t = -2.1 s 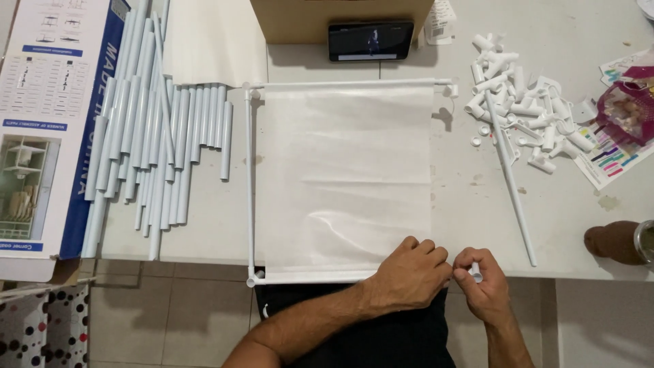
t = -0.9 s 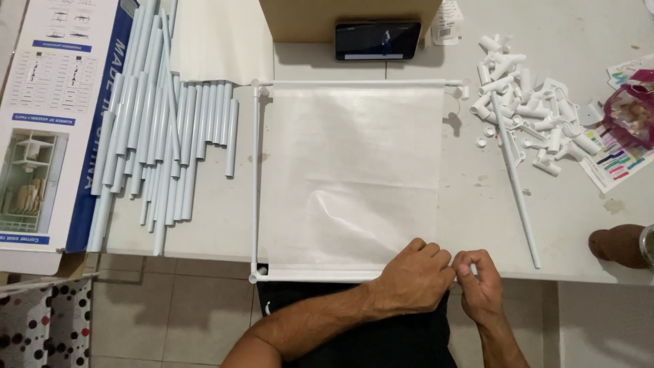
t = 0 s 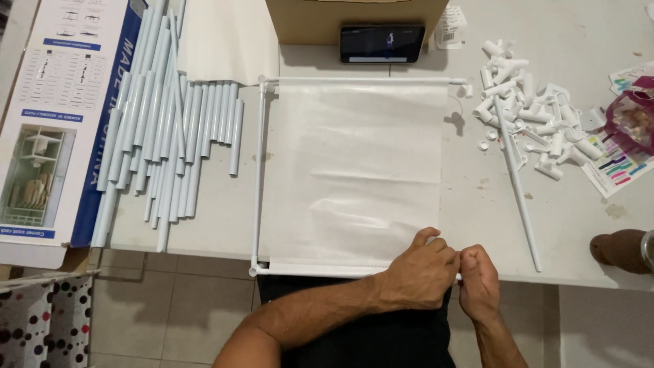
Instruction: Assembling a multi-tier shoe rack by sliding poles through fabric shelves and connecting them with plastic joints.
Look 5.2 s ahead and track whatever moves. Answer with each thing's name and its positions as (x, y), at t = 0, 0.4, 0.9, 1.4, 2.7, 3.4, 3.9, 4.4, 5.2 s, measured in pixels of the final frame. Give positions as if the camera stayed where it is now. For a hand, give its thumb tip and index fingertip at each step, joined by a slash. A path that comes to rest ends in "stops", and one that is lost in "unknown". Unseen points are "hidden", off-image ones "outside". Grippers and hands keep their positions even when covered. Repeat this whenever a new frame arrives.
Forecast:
white fabric shelf with pole frame: (356, 179) (359, 181) (366, 181) (370, 187) (370, 239) (367, 233) (361, 226) (369, 226) (375, 234)
white plastic corner joint: (463, 274) (465, 277) (477, 263) (486, 266) (481, 143) hidden hidden hidden hidden
thin pale blue pole: (518, 184) (518, 184) (515, 186) (526, 191) (454, 187) (431, 143) (396, 133) stops
left hand: (445, 276)/(445, 275) (464, 280)/(452, 273) (365, 231)/(365, 210) (274, 189)/(271, 181) (280, 130)/(275, 117) (302, 123)/(303, 115) (293, 129)/(295, 119) (296, 125)/(300, 119) (306, 134)/(303, 123)
right hand: (469, 255)/(461, 271) (469, 255)/(464, 269) (506, 216)/(520, 205) (513, 241)/(518, 265) (463, 234)/(458, 210) (440, 147)/(438, 143) (400, 135)/(404, 136) (403, 129)/(403, 131) (393, 124)/(399, 117)

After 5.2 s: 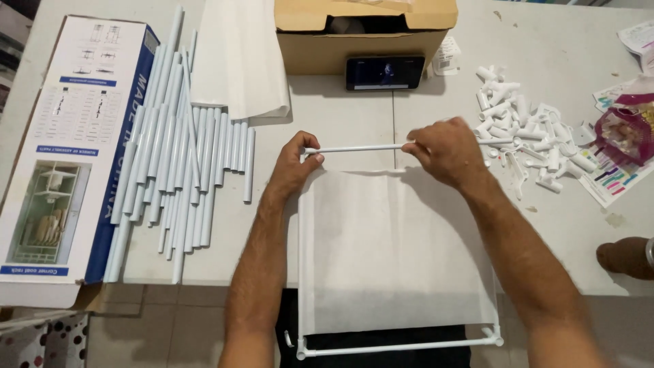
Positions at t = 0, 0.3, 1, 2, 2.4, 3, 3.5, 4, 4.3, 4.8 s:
white fabric shelf with pole frame: (393, 250) (388, 242) (386, 249) (384, 245) (390, 243) (397, 245) (407, 248) (402, 255) (397, 264) (395, 264)
white plastic corner joint: hidden hidden (474, 149) (475, 136) (485, 135) (500, 137) (528, 147) (518, 150) (521, 148) (516, 154)
thin pale blue pole: (409, 146) (391, 137) (393, 147) (385, 139) (389, 139) (401, 140) (418, 152) (401, 157) (395, 158) (391, 161)
left hand: (320, 157)/(317, 146) (305, 155)/(305, 145) (465, 148)/(463, 147) (451, 133)/(476, 120) (456, 136)/(486, 125) (467, 138)/(504, 122) (482, 153)/(537, 140) (480, 157)/(474, 162) (468, 151)/(470, 159) (465, 162)/(474, 148)
right hand: (404, 143)/(409, 136) (492, 126)/(486, 119) (460, 148)/(450, 138) (468, 137)/(479, 123) (477, 138)/(497, 130) (495, 136)/(524, 136) (530, 146)/(555, 146) (514, 149)/(541, 146) (508, 145)/(537, 147) (498, 149)/(496, 150)

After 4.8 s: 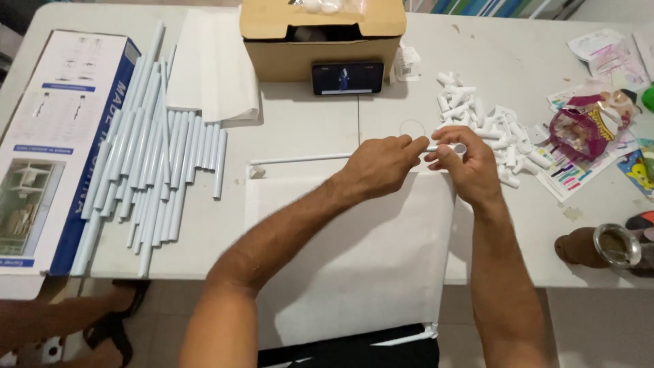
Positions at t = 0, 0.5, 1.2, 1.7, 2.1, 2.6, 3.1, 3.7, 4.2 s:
white fabric shelf with pole frame: (349, 254) (350, 242) (365, 245) (356, 250) (344, 254) (333, 247) stops
white plastic corner joint: (457, 148) (470, 160) (472, 162) (465, 165) (460, 168) (460, 163) (453, 162) (457, 164) (472, 153)
thin pale blue pole: (345, 155) (370, 157) (368, 157) (356, 158) (348, 160) (354, 160) (343, 159) (343, 159) (342, 165)
left hand: (411, 156)/(421, 144) (258, 155)/(264, 154) (437, 159)/(418, 167) (433, 161)/(424, 167) (429, 168)/(416, 171) (243, 185)/(238, 206) (234, 189)/(231, 210) (236, 186)/(232, 210) (233, 297)/(253, 292)
right hand: (440, 144)/(441, 146) (472, 155)/(460, 168) (477, 152)/(464, 167) (470, 156)/(464, 175) (462, 162)/(460, 180) (464, 154)/(452, 171) (452, 153)/(448, 173) (461, 154)/(452, 175) (452, 291)/(429, 306)

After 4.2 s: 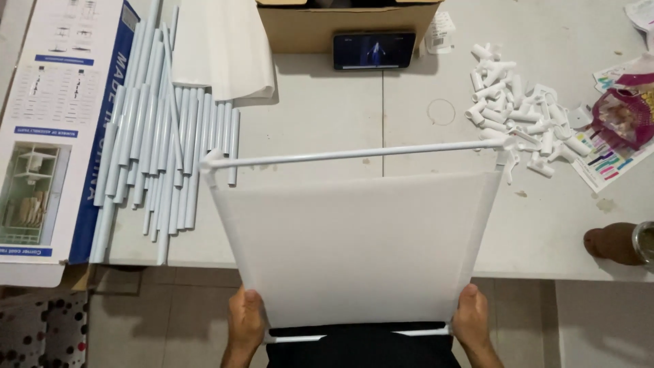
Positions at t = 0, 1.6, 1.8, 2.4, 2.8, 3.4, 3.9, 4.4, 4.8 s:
white fabric shelf with pole frame: (358, 250) outside outside (628, 30) (618, 35) (592, 41) stops
white fabric sheet: (231, 47) (231, 47) (231, 47) (231, 47) (231, 47) (231, 47) (229, 45) (228, 41) (339, 170)
left hand: (251, 293)/(269, 284) (373, 259)/(374, 242) (373, 262)/(373, 247) (378, 263)/(373, 247) (375, 265)/(371, 251) (252, 146)/(243, 132) (217, 80)/(210, 68) outside (392, 228)/(422, 189)
right hand: (472, 286)/(446, 298) outside outside outside/(646, 69) (649, 92)/(645, 80) (391, 168)/(392, 152) (394, 166)/(392, 156) (393, 166)/(391, 158) (449, 145)/(410, 137)

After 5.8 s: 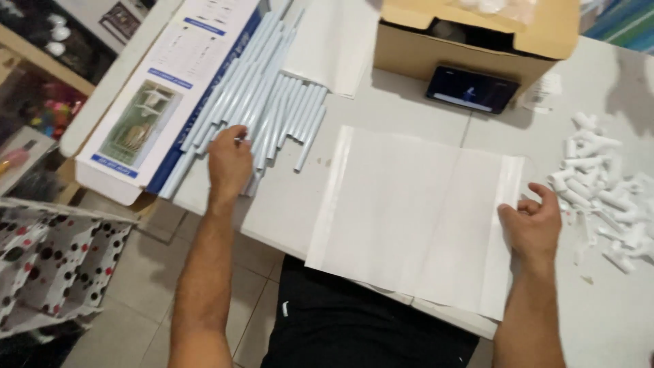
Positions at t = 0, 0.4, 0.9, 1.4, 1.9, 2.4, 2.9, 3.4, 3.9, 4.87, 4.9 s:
white fabric sheet: (417, 220) (417, 220) (418, 213) (410, 233) (396, 296) (346, 238) (347, 235) (351, 231) (348, 237) stops
thin pale blue pole: (261, 92) (290, 123) (552, 225) (504, 273) (491, 299) (516, 208) (500, 213) (505, 208) (502, 214) (513, 212) (517, 214)
left hand: (242, 143)/(245, 130) (286, 219)/(285, 196) (359, 239)/(370, 228) (317, 262)/(333, 260) (340, 206)/(355, 209) (424, 169)/(425, 172) (429, 172)/(420, 172) stops
right hand: (507, 206)/(527, 185) (530, 218)/(544, 205) (503, 258)/(496, 246) (508, 288)/(513, 279) (486, 313)/(472, 305) (522, 209)/(520, 215) (497, 200)/(503, 208) (494, 200)/(506, 207) (497, 196)/(503, 208) (516, 202)/(511, 206) (519, 206)/(516, 208)

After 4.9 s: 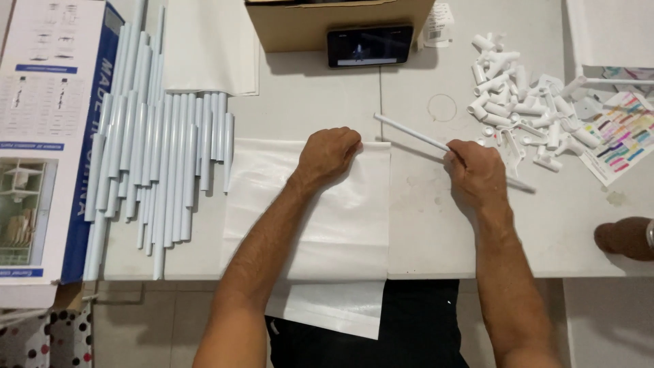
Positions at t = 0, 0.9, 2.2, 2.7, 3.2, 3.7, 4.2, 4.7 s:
white fabric sheet: (309, 235) (311, 237) (310, 236) (308, 235) (306, 237) (319, 243) (317, 234) (364, 207)
thin pale blue pole: (454, 152) (468, 176) (488, 145) (501, 125) (503, 153) (437, 169) (408, 143) (348, 118)
left hand: (359, 146)/(353, 149) (373, 157)/(374, 144) (354, 162)/(368, 160) (354, 160)/(369, 161) (373, 153)/(367, 153) (408, 170)/(401, 163) (372, 146)/(367, 142) (397, 113)/(397, 114)
right hand: (450, 149)/(449, 152) (457, 172)/(459, 170) (483, 146)/(475, 146) (491, 126)/(475, 137) (480, 152)/(474, 149) (418, 169)/(422, 159) (483, 153)/(491, 149) (429, 164)/(448, 136)

